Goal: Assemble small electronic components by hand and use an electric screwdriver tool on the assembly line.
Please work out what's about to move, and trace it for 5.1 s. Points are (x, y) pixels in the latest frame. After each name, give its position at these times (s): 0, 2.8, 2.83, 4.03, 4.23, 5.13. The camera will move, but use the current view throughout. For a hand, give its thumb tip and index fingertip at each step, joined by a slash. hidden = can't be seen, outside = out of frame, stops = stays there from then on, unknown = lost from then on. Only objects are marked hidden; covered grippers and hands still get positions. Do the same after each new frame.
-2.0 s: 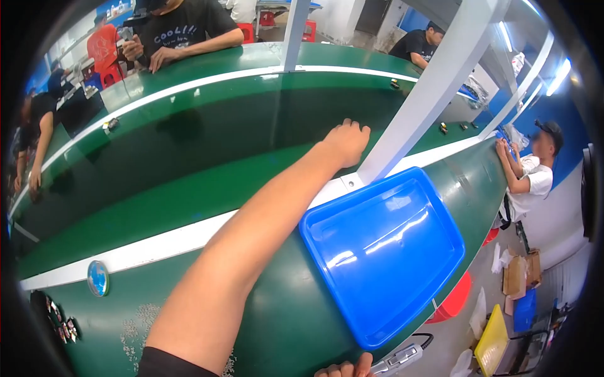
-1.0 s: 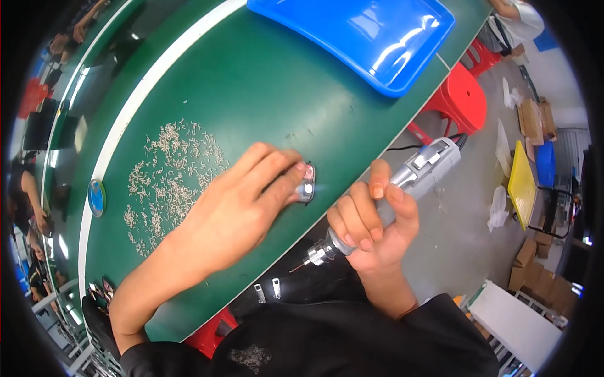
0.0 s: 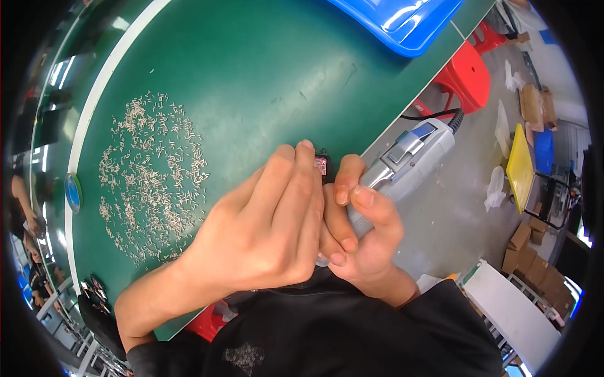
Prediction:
gray electric screwdriver: (377, 191) (368, 132) (370, 132) (365, 145) (334, 169) (307, 234)
small black and red electronic component: (322, 167) (92, 282) stops
tiny silver screw: hidden hidden hidden hidden (187, 283) (230, 267)
left hand: (288, 201)/(304, 163) (101, 245)/(86, 233) (102, 236)/(89, 224) (126, 248)/(118, 247) (178, 281)/(173, 279) (223, 266)/(224, 267)
right hand: (360, 189)/(345, 198) (389, 81)/(377, 96) (392, 83)/(380, 97) (407, 86)/(386, 105) (392, 78)/(359, 109) (418, 187)/(321, 211)

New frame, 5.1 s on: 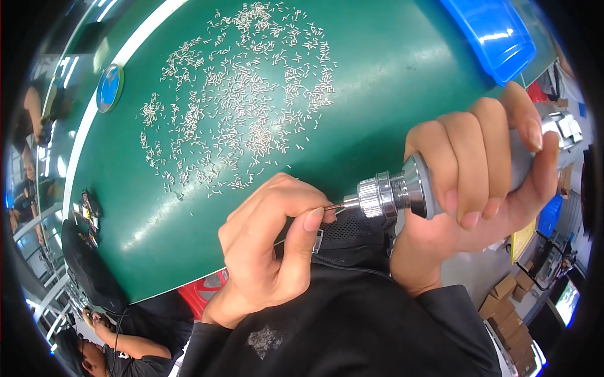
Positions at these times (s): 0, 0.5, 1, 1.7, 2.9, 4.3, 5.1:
gray electric screwdriver: (481, 168) (499, 138) (496, 110) (509, 114) (517, 122) (498, 176) (480, 180)
small black and red electronic component: hidden hidden hidden hidden hidden (433, 115) (413, 143)
left hand: (317, 206)/(320, 206) (210, 180)/(194, 183) outside unknown
right hand: (553, 147)/(536, 137) (519, 122)/(507, 126) (497, 96)/(490, 96) (494, 102)/(481, 100) (500, 113)/(489, 105) (505, 161)/(495, 163) (476, 163)/(463, 164)

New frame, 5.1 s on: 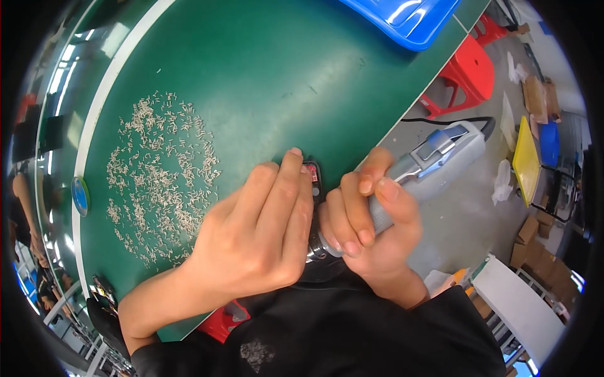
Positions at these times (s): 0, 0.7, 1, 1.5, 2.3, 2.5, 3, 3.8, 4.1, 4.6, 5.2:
gray electric screwdriver: (401, 193) (433, 131) (421, 135) (414, 158) (392, 110) (393, 113) (404, 118) (375, 212) (367, 228) (388, 184) (400, 113)
small black and red electronic component: (311, 178) (318, 182) (320, 181) (182, 245) (107, 281) stops
tiny silver screw: hidden hidden hidden hidden hidden hidden hidden (241, 277) (241, 266) (252, 254) hidden
left hand: (280, 205)/(289, 170) (287, 197)/(290, 177) (287, 201)/(292, 182) (288, 217)/(294, 181) (115, 242)/(101, 229) (114, 224)/(104, 213) (126, 253)/(122, 250) (228, 281)/(242, 275) (234, 266)/(239, 265) (257, 258)/(240, 236) (220, 296)/(219, 299)
right hand: (392, 174)/(371, 184) (540, 88)/(472, 91) (525, 88)/(448, 115) (445, 179)/(403, 160) (426, 60)/(411, 69) (427, 59)/(414, 71) (435, 67)/(417, 80) (514, 147)/(460, 160) (526, 187)/(457, 204) (499, 99)/(456, 117) (411, 77)/(397, 87)

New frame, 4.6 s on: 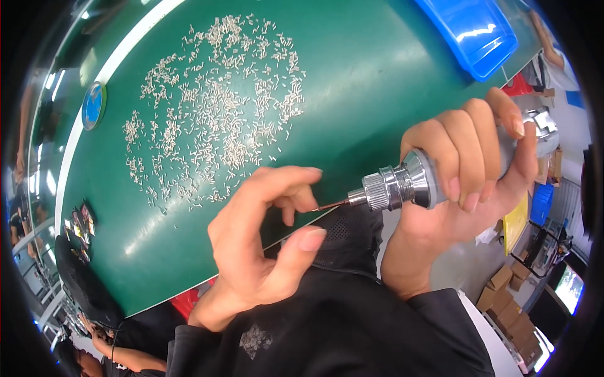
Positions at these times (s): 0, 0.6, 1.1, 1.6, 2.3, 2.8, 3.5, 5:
gray electric screwdriver: (462, 165) (452, 124) (457, 109) (463, 121) (470, 122) (473, 127) (443, 187) (498, 139)
small black and red electronic component: hidden hidden hidden hidden hidden hidden (440, 153) (410, 146)
left hand: (309, 218)/(300, 189) (245, 257)/(247, 261) outside outside outside (312, 71)/(367, 36) (351, 161)/(386, 136) (339, 168)/(372, 142)
right hand: (536, 130)/(519, 130) (466, 101)/(456, 104) (445, 91)/(438, 92) (452, 109)/(440, 114) (458, 115)/(443, 115) (477, 123)/(465, 127) (432, 175)/(421, 176) (559, 133)/(530, 118)

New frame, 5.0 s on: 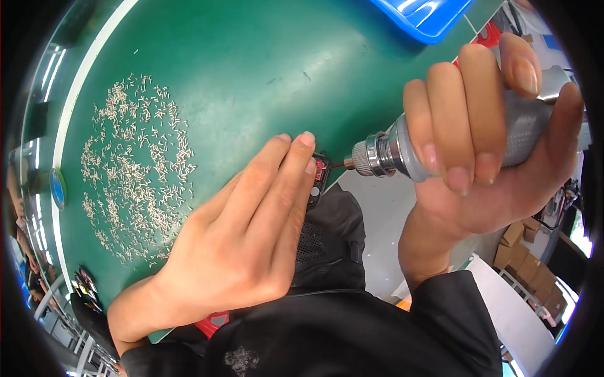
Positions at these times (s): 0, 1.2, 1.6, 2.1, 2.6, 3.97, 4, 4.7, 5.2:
gray electric screwdriver: (472, 132) (458, 107) (457, 101) (471, 160) (498, 151) (393, 119) (394, 120) (374, 188) (349, 250)
small black and red electronic component: (319, 175) (320, 174) (320, 176) (328, 173) (293, 189) (87, 278) stops
left hand: (273, 195)/(298, 160) (274, 204)/(297, 163) (276, 202)/(298, 162) (285, 197)/(305, 162) (259, 232)/(254, 197) (83, 217)/(78, 216) (82, 224)/(77, 224) (208, 283)/(197, 280) (200, 297)/(218, 287)

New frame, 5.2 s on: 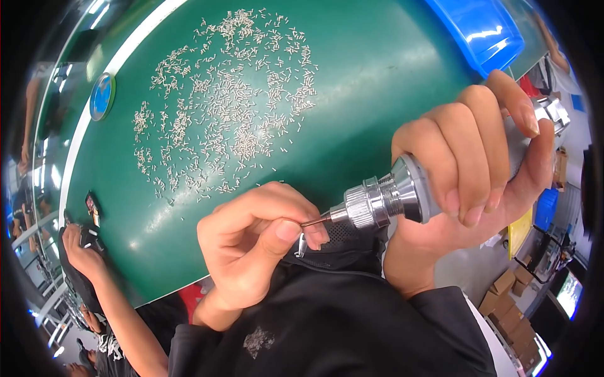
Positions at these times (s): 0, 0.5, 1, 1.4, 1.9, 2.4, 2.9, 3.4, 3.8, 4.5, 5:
gray electric screwdriver: (467, 168) (457, 172) (466, 141) (461, 122) (470, 110) (476, 101) (475, 152) (452, 175) (453, 172) (471, 166) (512, 132)
small black and red electronic component: hidden hidden hidden hidden hidden outside (415, 90) (422, 135) (417, 131) (413, 141) (407, 142)
tiny silver screw: (304, 224) (326, 214) hidden hidden hidden hidden hidden hidden hidden hidden hidden
left hand: (293, 226)/(311, 220) (315, 213)/(315, 211) (286, 209)/(260, 191) (230, 85)/(223, 76) outside outside (340, 118)/(388, 85) (362, 146)/(391, 120) (358, 155)/(395, 122) (359, 161)/(387, 132) (361, 156)/(386, 133)
right hand: (547, 129)/(529, 126) (535, 139)/(514, 137) (505, 114)/(487, 118) (477, 98)/(467, 102) (469, 101)/(454, 103) (478, 102)/(462, 105) (481, 144)/(472, 152) (441, 163)/(431, 167) (442, 163)/(426, 171) (472, 161)/(454, 166) (569, 123)/(543, 112)

